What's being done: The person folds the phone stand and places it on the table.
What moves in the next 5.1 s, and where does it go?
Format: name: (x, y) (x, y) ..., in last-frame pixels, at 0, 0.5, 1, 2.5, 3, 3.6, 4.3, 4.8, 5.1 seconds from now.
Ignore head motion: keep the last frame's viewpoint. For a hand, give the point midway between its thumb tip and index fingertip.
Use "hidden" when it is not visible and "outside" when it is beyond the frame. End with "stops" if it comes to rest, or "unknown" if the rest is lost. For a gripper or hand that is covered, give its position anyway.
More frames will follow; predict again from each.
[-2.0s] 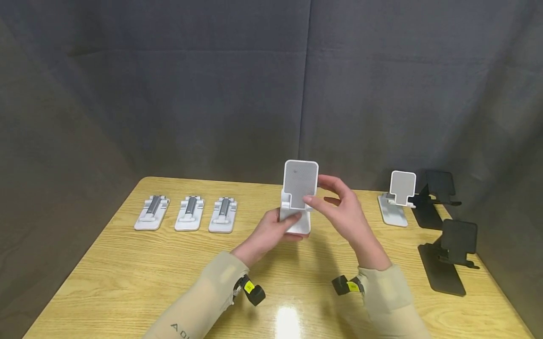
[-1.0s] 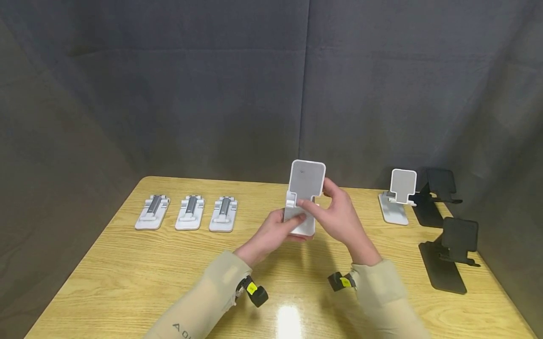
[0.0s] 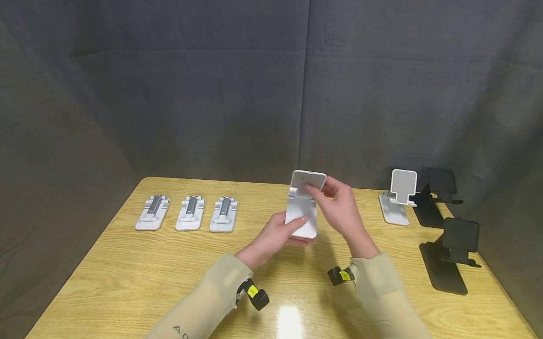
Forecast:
white folding phone stand: (304, 202) (303, 202) (304, 202) (294, 198) (293, 197) (292, 193) (291, 192) (286, 191) (272, 191)
left hand: (308, 216) (308, 216) (308, 215) (289, 194) (295, 196) (295, 201) (294, 204) (284, 200) (274, 199)
right hand: (306, 184) (313, 178) (319, 175) (306, 189) (305, 189) (303, 194) (301, 199) (298, 200) (311, 196)

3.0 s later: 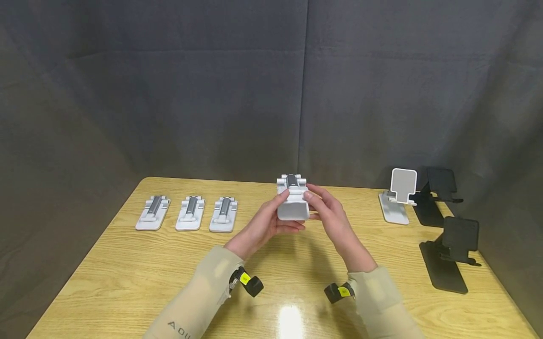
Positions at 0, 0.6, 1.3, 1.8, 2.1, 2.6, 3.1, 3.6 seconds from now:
white folding phone stand: (293, 197) (291, 193) (290, 191) (286, 191) (272, 190) (266, 196) (264, 202) (264, 208)
left hand: (295, 195) (294, 201) (293, 204) (284, 200) (274, 198) (267, 202) (264, 207) (264, 213)
right hand: (305, 189) (303, 194) (301, 199) (298, 200) (311, 196) (340, 186) (370, 170) (395, 159)

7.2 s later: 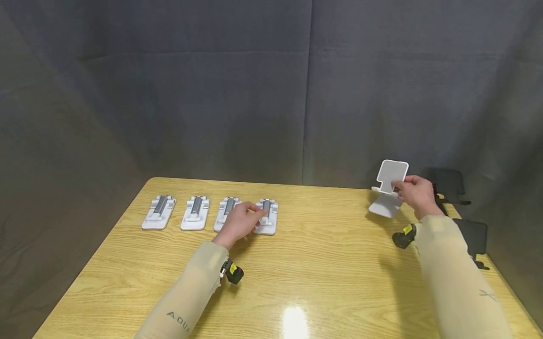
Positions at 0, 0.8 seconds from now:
white folding phone stand: (388, 188) (371, 172)
right hand: (390, 181) (373, 164)

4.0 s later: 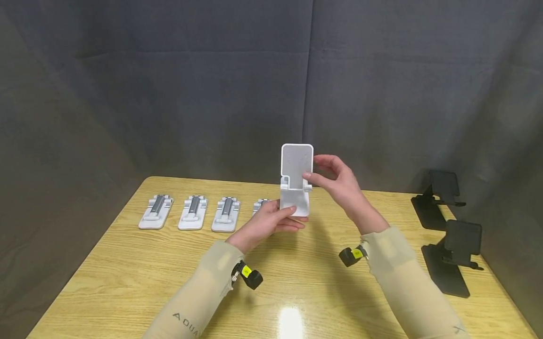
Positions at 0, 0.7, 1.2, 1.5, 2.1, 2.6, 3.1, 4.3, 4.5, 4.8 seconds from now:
white folding phone stand: (295, 180) (298, 181) (302, 182) (303, 183) (304, 187) (304, 187) (303, 188) (299, 194) stops
left hand: (298, 205) (301, 206) (303, 209) (304, 210) (307, 212) (306, 211) (305, 211) (301, 210) (298, 204) (291, 194)
right hand: (309, 168) (301, 181) (302, 184) (303, 183) (306, 180) (307, 174) (316, 162) (308, 176) (308, 177) (305, 181)

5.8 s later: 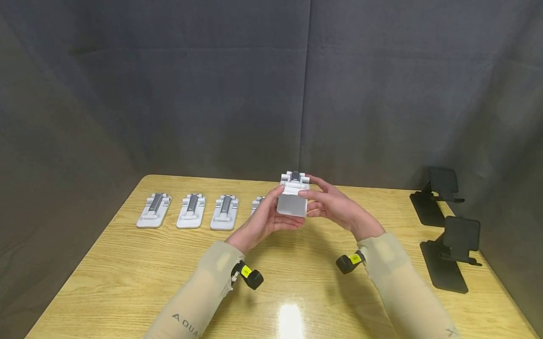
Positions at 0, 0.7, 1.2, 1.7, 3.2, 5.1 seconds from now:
white folding phone stand: (294, 193) (294, 191) (296, 190) (299, 194) (247, 208) (138, 260)
left hand: (291, 192) (292, 198) (298, 202) (300, 206) (247, 210) (141, 259)
right hand: (303, 184) (302, 187) (304, 189) (304, 191) (340, 188) (446, 237)

